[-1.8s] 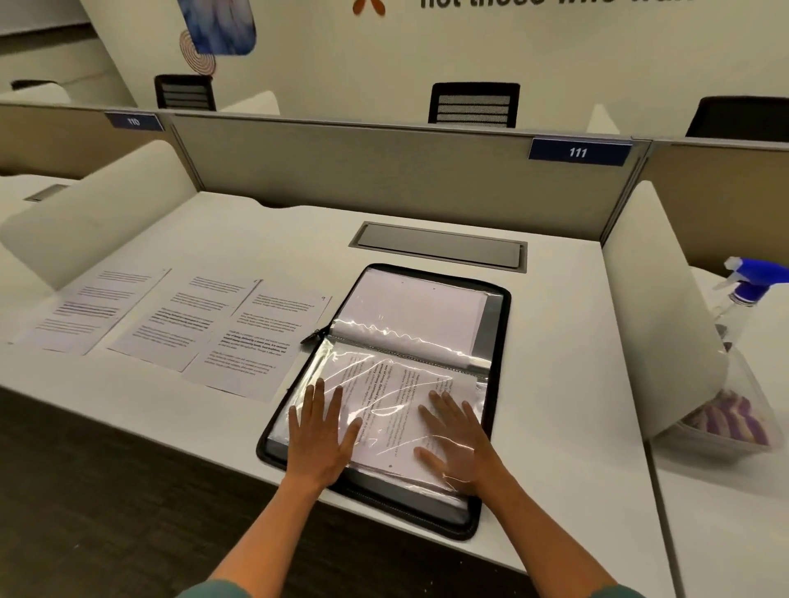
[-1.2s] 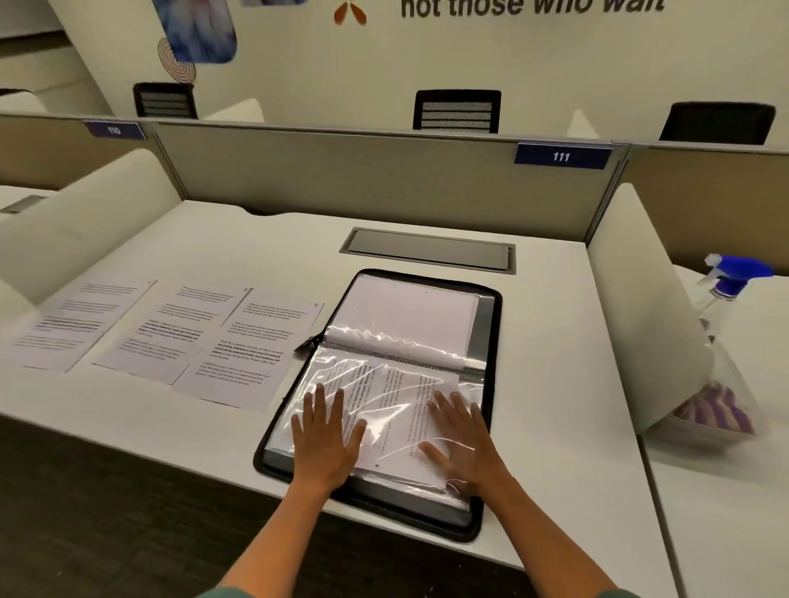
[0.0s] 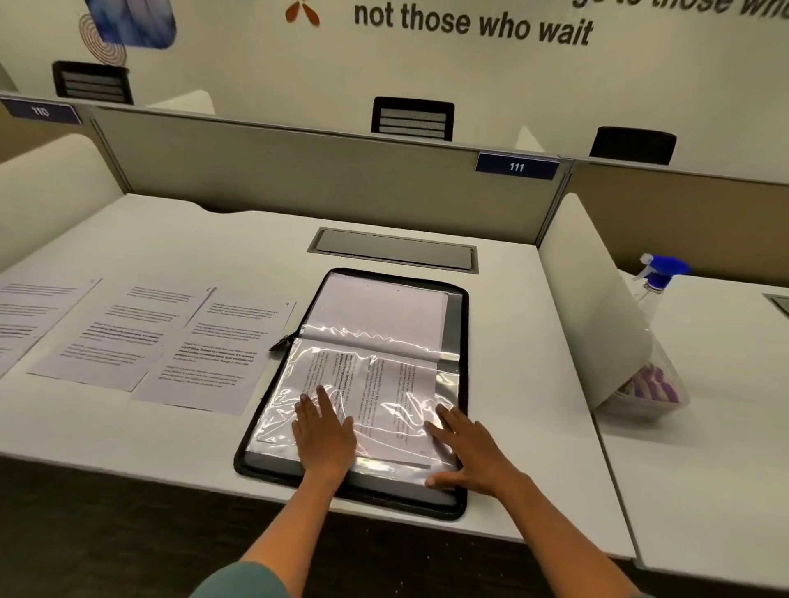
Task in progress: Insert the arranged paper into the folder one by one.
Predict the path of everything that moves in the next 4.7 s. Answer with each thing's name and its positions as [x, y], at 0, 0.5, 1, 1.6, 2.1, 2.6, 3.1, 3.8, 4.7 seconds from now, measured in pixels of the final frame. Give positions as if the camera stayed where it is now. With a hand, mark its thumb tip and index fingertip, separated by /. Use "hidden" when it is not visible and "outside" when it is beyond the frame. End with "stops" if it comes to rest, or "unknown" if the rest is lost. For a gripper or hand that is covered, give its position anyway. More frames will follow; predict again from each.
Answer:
printed paper sheet: [360, 403] [362, 399] [371, 364] [383, 317] [375, 327] [375, 315] stops
printed paper sheet: [25, 318] [25, 318] [25, 318] [25, 318] [25, 318] [25, 318] [25, 318] [25, 318] outside
clear plastic sleeve: [364, 404] [363, 399] [372, 363] [389, 314] [382, 326] [381, 317] stops
left hand: [347, 413]/[315, 386] [341, 398]/[326, 374] [357, 357]/[358, 347] [392, 317]/[388, 293] [399, 316]/[382, 303] [333, 316]/[316, 303] [176, 311]/[164, 303] [9, 336]/outside outside
right hand: [428, 480]/[426, 418] [443, 424]/[439, 420] [448, 341]/[445, 338] [463, 288]/[455, 294] [442, 299]/[451, 287] [384, 289]/[397, 277] [237, 286]/[260, 268] [80, 305]/[110, 278] [18, 312]/[61, 272]

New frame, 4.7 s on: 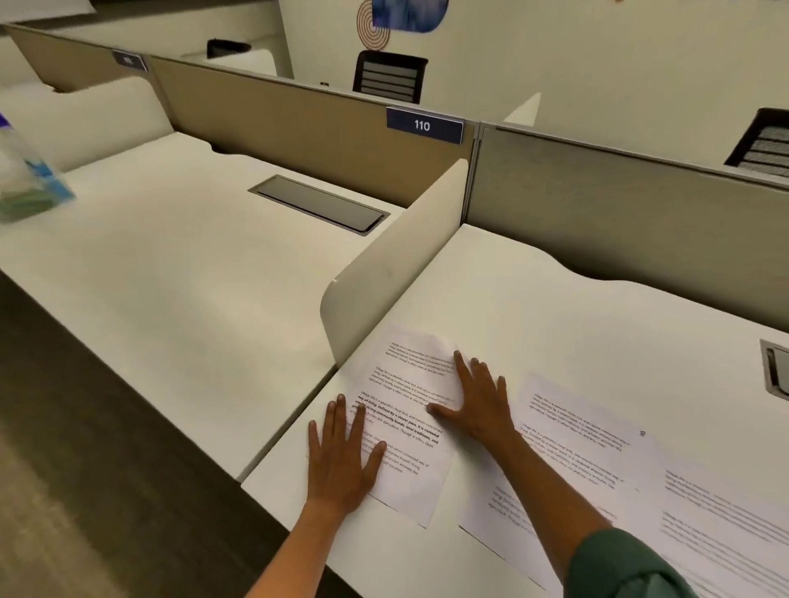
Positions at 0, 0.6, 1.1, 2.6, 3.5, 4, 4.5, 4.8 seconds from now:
printed paper sheet: [401, 419] [453, 401] [635, 504] outside outside outside outside outside
left hand: [379, 443]/[357, 407] [412, 413]/[393, 378] [559, 487]/[555, 471] outside outside outside outside outside
right hand: [426, 404]/[460, 352] [492, 389]/[543, 347] [755, 547]/outside outside outside outside unknown

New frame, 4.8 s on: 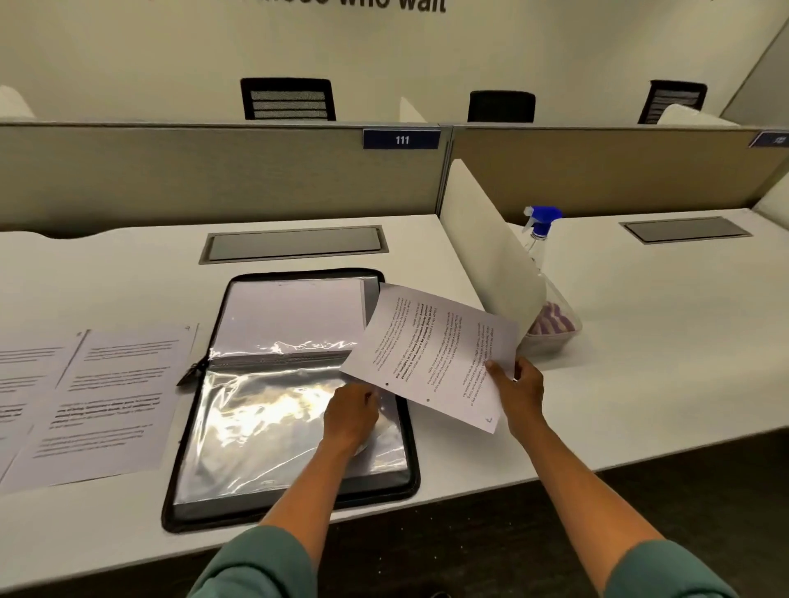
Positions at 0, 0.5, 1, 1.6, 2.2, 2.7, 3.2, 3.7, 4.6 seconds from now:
printed paper sheet: [434, 355] [435, 351] [459, 353] [484, 372] [474, 404] [467, 420] [470, 425] [471, 416] [449, 416]
clear plastic sleeve: [290, 429] [290, 429] [290, 429] [288, 430] [290, 433] [293, 427] [300, 422] [307, 419] [300, 417]
left hand: [373, 392]/[376, 409] [370, 393]/[368, 396] [381, 392]/[389, 377] [371, 393]/[378, 388] [385, 406]/[388, 400] [395, 418]/[395, 420] [396, 410]/[383, 392] [392, 402]/[390, 405] [395, 382]/[381, 401]
right hand: [489, 362]/[496, 357] [486, 359]/[493, 354] [513, 364]/[520, 359] [540, 383]/[548, 383] [528, 409]/[539, 401] [502, 399]/[527, 362] [424, 410]/[411, 371] [411, 416]/[388, 378] [391, 414]/[366, 389]

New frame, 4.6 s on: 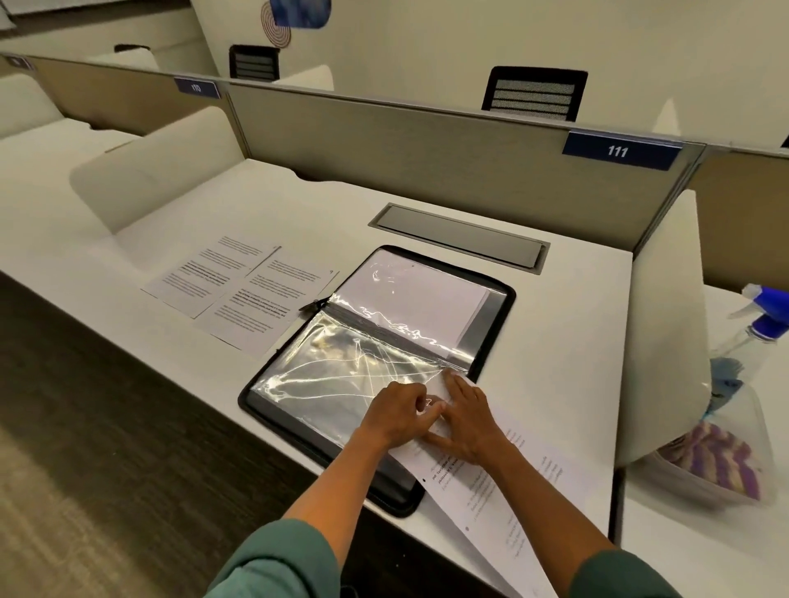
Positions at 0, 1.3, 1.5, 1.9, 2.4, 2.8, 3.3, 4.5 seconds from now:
printed paper sheet: [481, 475] [462, 442] [443, 431] [421, 419] [387, 401] [379, 398] [361, 392] [341, 373]
left hand: [441, 404]/[419, 412] [359, 382]/[340, 361] [352, 380]/[333, 357] [328, 376]/[312, 355] [326, 377]/[313, 353] [328, 376]/[315, 349] [323, 377]/[303, 348] [314, 331]/[306, 330]
right hand: [416, 430]/[421, 395] [417, 439]/[417, 402] [396, 426]/[405, 387] [411, 427]/[414, 390] [370, 410]/[381, 375] [386, 424]/[396, 382] [392, 418]/[407, 380] [363, 427]/[389, 392]

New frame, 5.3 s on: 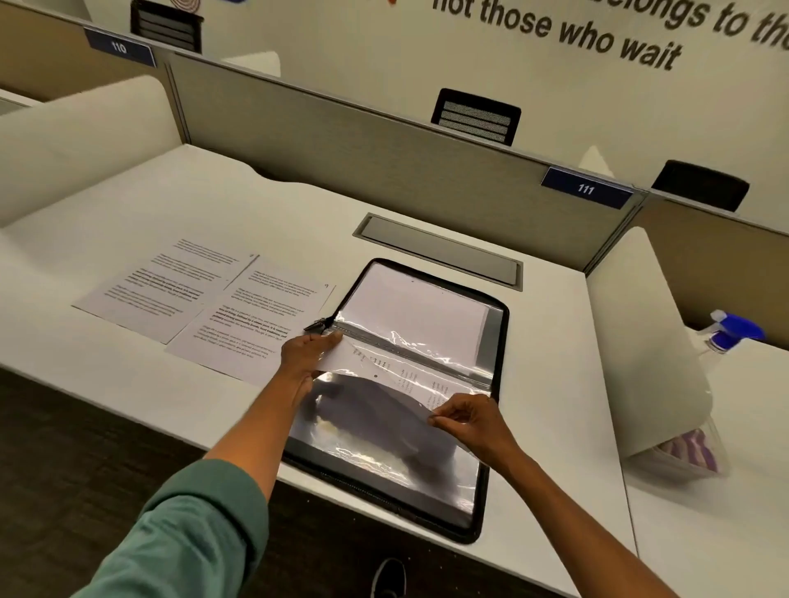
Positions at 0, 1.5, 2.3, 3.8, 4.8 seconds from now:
printed paper sheet: [388, 380] [415, 325] [407, 308] stops
printed paper sheet: [166, 286] [166, 286] [166, 286] [182, 264] [340, 262]
clear plastic sleeve: [392, 381] [422, 327] [415, 312] stops
left hand: [347, 337]/[336, 339] [399, 332]/[387, 308] [250, 293]/[224, 277] [155, 273]/[137, 257] [279, 280]/[277, 277]
right hand: [429, 424]/[430, 419] [443, 335]/[439, 313] [334, 289]/[353, 262] [214, 246]/[236, 212] [373, 277]/[418, 269]

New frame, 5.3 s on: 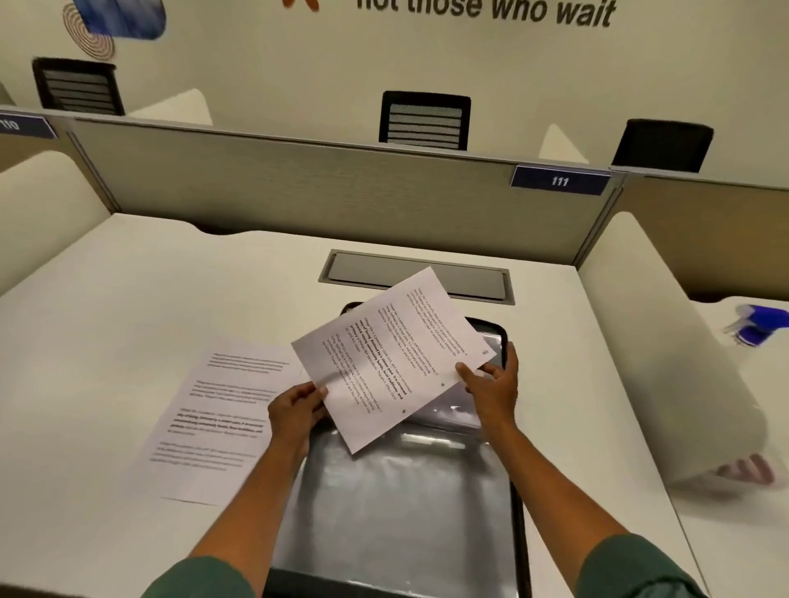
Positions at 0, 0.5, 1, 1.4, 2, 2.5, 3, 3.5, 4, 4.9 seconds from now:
printed paper sheet: [388, 358] [446, 430] [523, 468] [556, 486] [588, 529] [621, 537] [641, 547] [632, 570] [614, 572] [619, 595]
left hand: [326, 394]/[323, 389] [360, 415]/[363, 409] [423, 477]/[419, 466] [506, 576]/[484, 537] [495, 561]/[481, 521] [489, 538]/[487, 534] [500, 535]/[504, 535] [515, 553]/[519, 555] [514, 560]/[524, 564] [513, 565]/[514, 561]
right hand: [456, 368]/[505, 343] [511, 441]/[534, 421] [591, 494]/[595, 487] [618, 509]/[622, 502] [654, 557]/[658, 552] [693, 558]/[699, 554] [713, 568]/[721, 565] outside/[708, 569] [621, 591]/[619, 518] outside/[501, 534]

